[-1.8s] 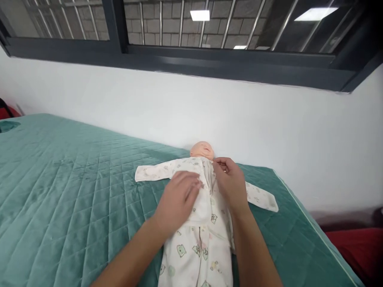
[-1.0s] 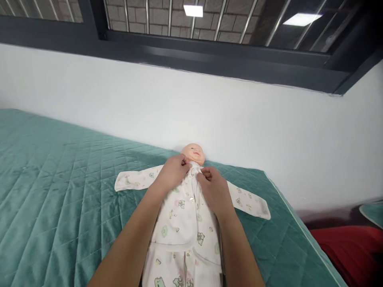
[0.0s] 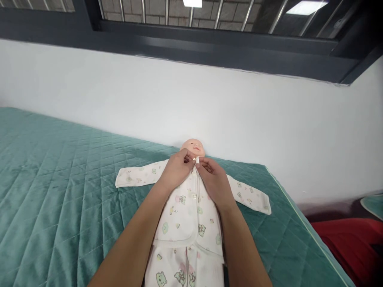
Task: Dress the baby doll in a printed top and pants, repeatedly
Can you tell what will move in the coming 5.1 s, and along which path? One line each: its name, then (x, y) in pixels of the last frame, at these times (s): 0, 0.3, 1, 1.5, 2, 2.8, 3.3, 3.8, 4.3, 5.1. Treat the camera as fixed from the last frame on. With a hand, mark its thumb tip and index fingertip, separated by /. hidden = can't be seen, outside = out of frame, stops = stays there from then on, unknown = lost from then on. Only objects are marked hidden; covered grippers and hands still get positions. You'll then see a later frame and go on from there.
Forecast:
left hand: (193, 160)/(195, 162) (192, 162)/(194, 163) (195, 163)/(196, 160) (193, 165)/(197, 161) (190, 164)/(199, 161) (192, 161)/(200, 161) (194, 162)/(197, 161) (192, 160)/(199, 162) (190, 156)/(196, 157) (190, 176)/(195, 176)
right hand: (197, 163)/(196, 161) (196, 166)/(197, 162) (195, 169)/(196, 163) (194, 170)/(196, 162) (197, 164)/(197, 163) (202, 166)/(197, 166) (200, 165)/(195, 163) (201, 165)/(196, 164) (206, 165)/(203, 162) (193, 185)/(197, 183)

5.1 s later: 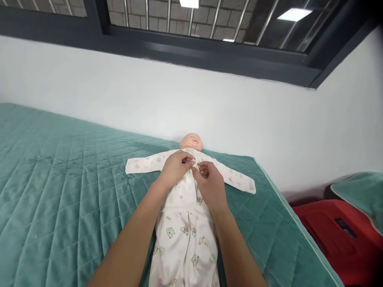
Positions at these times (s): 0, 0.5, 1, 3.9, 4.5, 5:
left hand: (192, 161)/(195, 161) (194, 159)/(197, 161) (195, 161)/(194, 159) (191, 156)/(199, 151) (191, 156)/(195, 144) (188, 166)/(191, 164)
right hand: (194, 167)/(197, 167) (199, 163)/(198, 162) (192, 167)/(196, 162) (198, 156)/(194, 150) (205, 156)/(202, 153) (203, 181)/(202, 177)

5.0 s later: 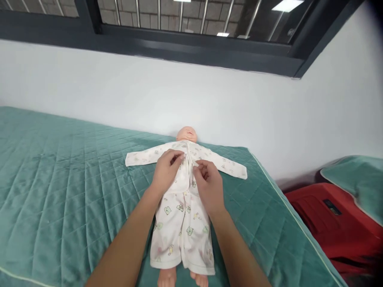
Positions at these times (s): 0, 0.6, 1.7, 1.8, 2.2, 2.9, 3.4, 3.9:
left hand: (182, 154)/(186, 152) (190, 164)/(189, 167) (189, 166)/(189, 164) (188, 165)/(189, 163) (185, 166)/(189, 161) (172, 155)/(175, 149) (133, 164)/(136, 151) unknown
right hand: (196, 166)/(196, 163) (194, 164)/(193, 166) (186, 173)/(186, 163) (186, 173)/(186, 164) (193, 169)/(189, 166) (199, 164)/(201, 154) (231, 175)/(235, 164) (234, 174)/(239, 165)

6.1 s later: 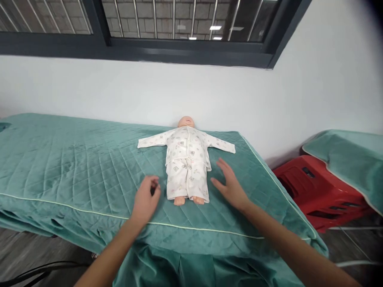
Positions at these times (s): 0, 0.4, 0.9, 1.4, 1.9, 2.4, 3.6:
left hand: (157, 183)/(157, 177) (170, 200)/(171, 194) (170, 197)/(171, 197) (165, 200)/(165, 201) (183, 202)/(190, 192) (190, 193)/(192, 192) (181, 201)/(184, 197)
right hand: (213, 177)/(215, 162) (188, 199)/(183, 193) (186, 193)/(181, 188) (192, 202)/(187, 205) (208, 200)/(207, 189) (205, 198)/(206, 200) (205, 205)/(204, 196)

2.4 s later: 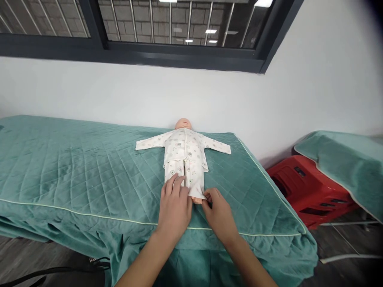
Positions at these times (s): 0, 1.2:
left hand: (187, 194)/(190, 193) (179, 201)/(182, 198)

